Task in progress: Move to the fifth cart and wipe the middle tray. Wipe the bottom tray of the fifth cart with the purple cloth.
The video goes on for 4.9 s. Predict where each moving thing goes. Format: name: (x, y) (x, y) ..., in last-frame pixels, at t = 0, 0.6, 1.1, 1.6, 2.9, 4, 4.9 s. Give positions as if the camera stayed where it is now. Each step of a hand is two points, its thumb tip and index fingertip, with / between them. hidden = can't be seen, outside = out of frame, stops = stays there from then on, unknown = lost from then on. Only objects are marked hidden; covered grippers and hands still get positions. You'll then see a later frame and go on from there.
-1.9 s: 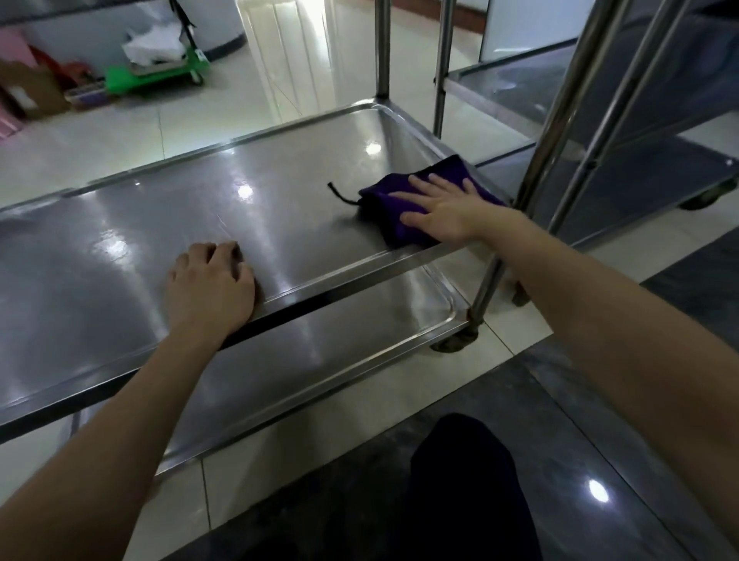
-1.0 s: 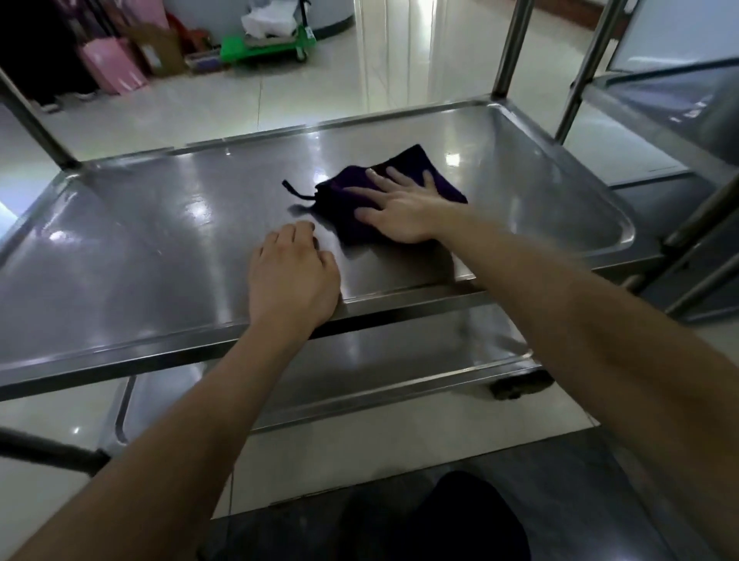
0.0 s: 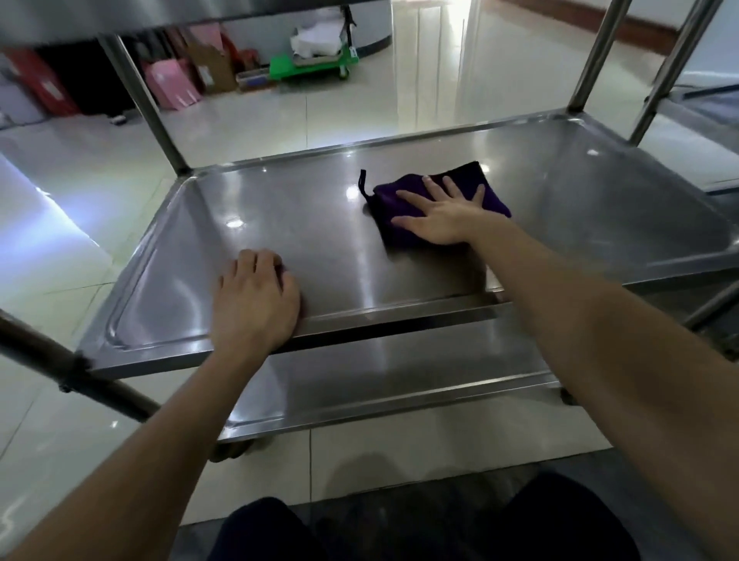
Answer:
purple cloth: (436, 205) (347, 254) (358, 304) (235, 317) (345, 442) (344, 383) (348, 380)
left hand: (283, 273)/(275, 270) (268, 270)/(272, 275) (197, 312)/(178, 291) (27, 374)/(39, 347) (328, 433)/(345, 429) (280, 404)/(272, 396) (184, 399)/(179, 414)
right hand: (394, 218)/(402, 193) (316, 270)/(306, 247) (318, 339)/(310, 293) (182, 360)/(181, 312) (384, 462)/(377, 371) (337, 408)/(344, 380) (301, 396)/(321, 357)

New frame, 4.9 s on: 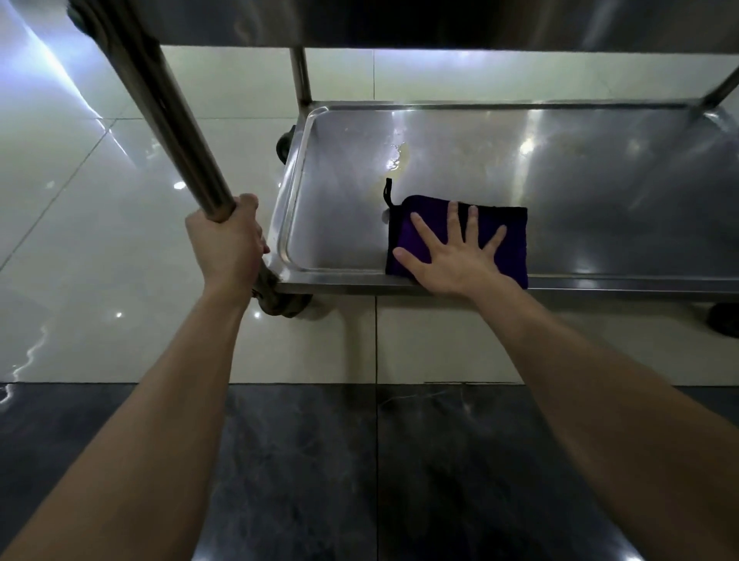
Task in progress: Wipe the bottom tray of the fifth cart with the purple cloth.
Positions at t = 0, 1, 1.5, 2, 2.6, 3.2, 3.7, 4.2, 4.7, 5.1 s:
purple cloth: (457, 241) (358, 199) (397, 246) (479, 213) (358, 246) (537, 232) (370, 213) (450, 249) (467, 252) (483, 253)
left hand: (250, 204)/(244, 220) (253, 221)/(247, 239) (251, 221)/(245, 237) (255, 224)/(249, 240) (248, 224)/(247, 235) (253, 226)/(251, 243) (250, 230)/(248, 241) (254, 227)/(254, 239) (407, 336)/(379, 320) (433, 317)/(403, 236)
right hand: (395, 247)/(417, 211) (302, 207)/(322, 176) (357, 261)/(357, 227) (431, 216)/(443, 188) (321, 262)/(318, 228) (493, 234)/(500, 203) (326, 225)/(334, 193) (418, 270)/(409, 238) (431, 273)/(424, 236) (459, 267)/(445, 235)

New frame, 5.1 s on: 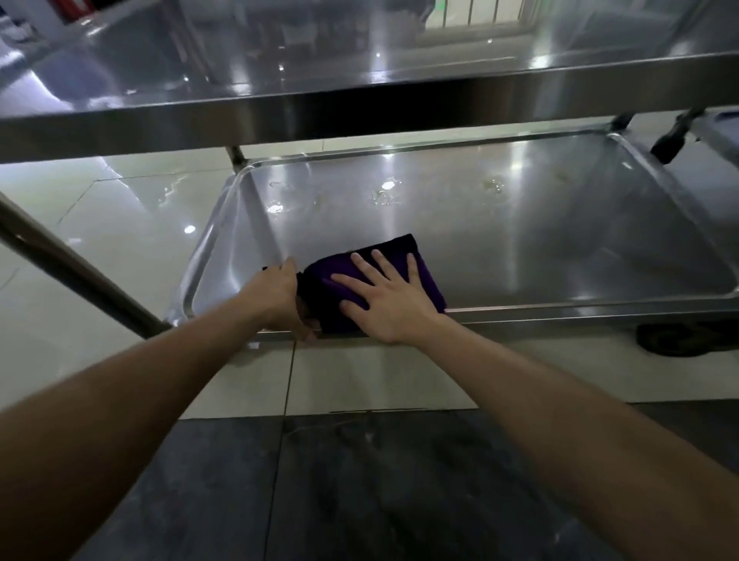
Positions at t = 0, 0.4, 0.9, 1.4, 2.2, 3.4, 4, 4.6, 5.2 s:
purple cloth: (369, 283) (525, 278) (478, 241) (471, 263) (589, 261) (661, 254) (577, 266) (534, 234) (490, 243)
left hand: (315, 349)/(296, 273) (393, 328)/(357, 254) (422, 318)/(389, 251) (389, 317)/(364, 249) (483, 312)/(430, 220) (494, 315)/(436, 252) (489, 319)/(435, 253) (498, 316)/(438, 248) (376, 340)/(366, 260)
right hand: (341, 299)/(336, 269) (488, 286)/(487, 254) (433, 249)/(446, 217) (446, 275)/(436, 245) (561, 267)/(550, 236) (625, 255)/(621, 226) (551, 277)/(541, 247) (499, 242)/(504, 212) (459, 252)/(457, 222)

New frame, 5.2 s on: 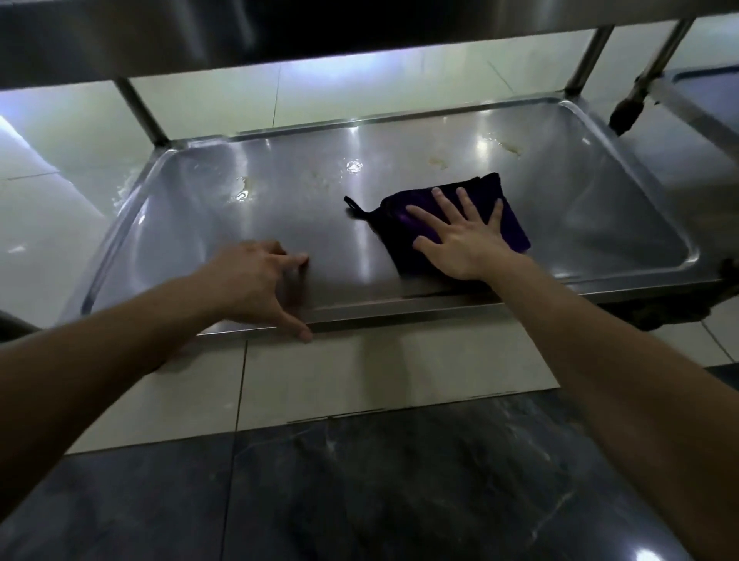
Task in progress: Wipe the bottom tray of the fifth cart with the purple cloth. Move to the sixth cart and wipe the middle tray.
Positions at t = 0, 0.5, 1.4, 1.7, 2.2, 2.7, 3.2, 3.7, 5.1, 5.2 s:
purple cloth: (448, 223) (386, 242) (349, 284) (270, 292) (133, 269) (162, 308) (90, 357) outside hidden hidden
left hand: (321, 343)/(312, 251) (306, 341)/(304, 253) (101, 354)/(24, 333) (25, 318)/(19, 307) (32, 320)/(18, 296) (40, 326)/(33, 341) outside/(6, 409) outside unknown
right hand: (415, 235)/(412, 203) (362, 258)/(346, 228) (310, 330)/(298, 276) (229, 337)/(219, 287) (76, 317)/(91, 266) (160, 345)/(116, 322) (139, 343)/(86, 348) outside unknown

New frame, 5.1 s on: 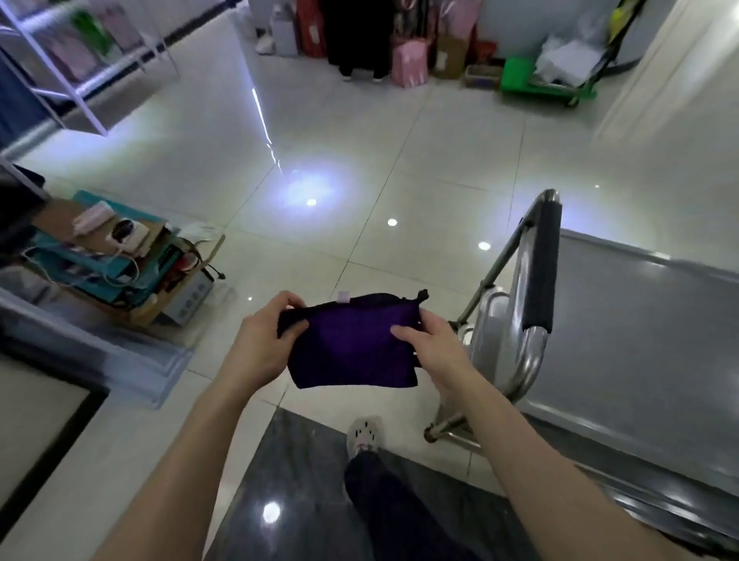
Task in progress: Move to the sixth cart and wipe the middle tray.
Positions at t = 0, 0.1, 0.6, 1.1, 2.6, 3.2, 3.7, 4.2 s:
purple cloth: (352, 341) (343, 299) (387, 160) (494, 123) (653, 224) (700, 273) (669, 341) (657, 367)
left hand: (302, 319)/(304, 311) (297, 280)/(296, 272) (354, 139)/(357, 144) (495, 92)/(501, 87) outside outside (676, 344)/(681, 353) (677, 380)/(684, 377)
right hand: (393, 326)/(392, 315) (380, 286)/(381, 278) (418, 155)/(425, 148) (517, 141)/(533, 132) (650, 231)/(666, 238) (692, 267)/(696, 281) (658, 327)/(669, 336) (635, 355)/(645, 363)

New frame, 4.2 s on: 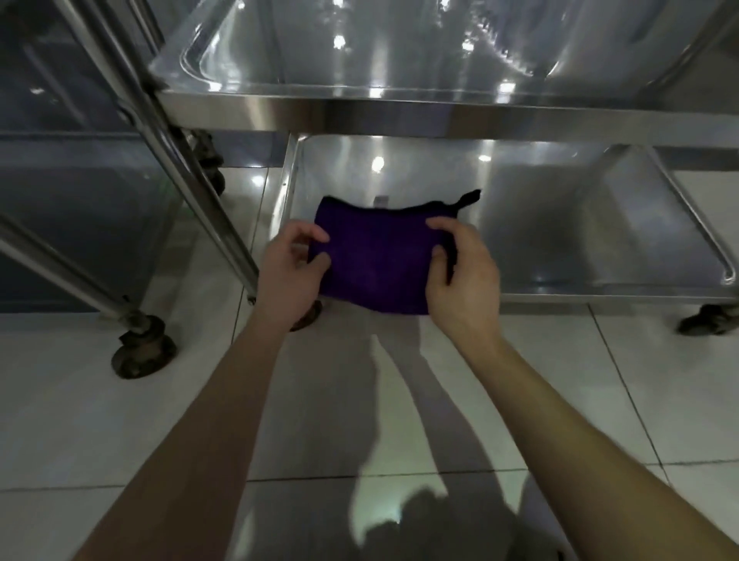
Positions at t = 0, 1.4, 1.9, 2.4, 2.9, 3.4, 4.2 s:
purple cloth: (382, 253) (321, 180) (325, 254) (401, 207) (309, 207) (412, 249) (351, 199)
left hand: (320, 262)/(325, 242) (243, 224)/(241, 252) (245, 225)/(247, 240) (244, 226)/(244, 247) (242, 227)/(245, 251) (241, 225)/(243, 241) (240, 227)/(249, 247)
right hand: (445, 251)/(435, 221) (281, 189)/(295, 166) (287, 272)/(287, 242) (359, 212)/(374, 187) (268, 215)/(281, 187) (372, 261)/(379, 229) (315, 208)/(324, 182)

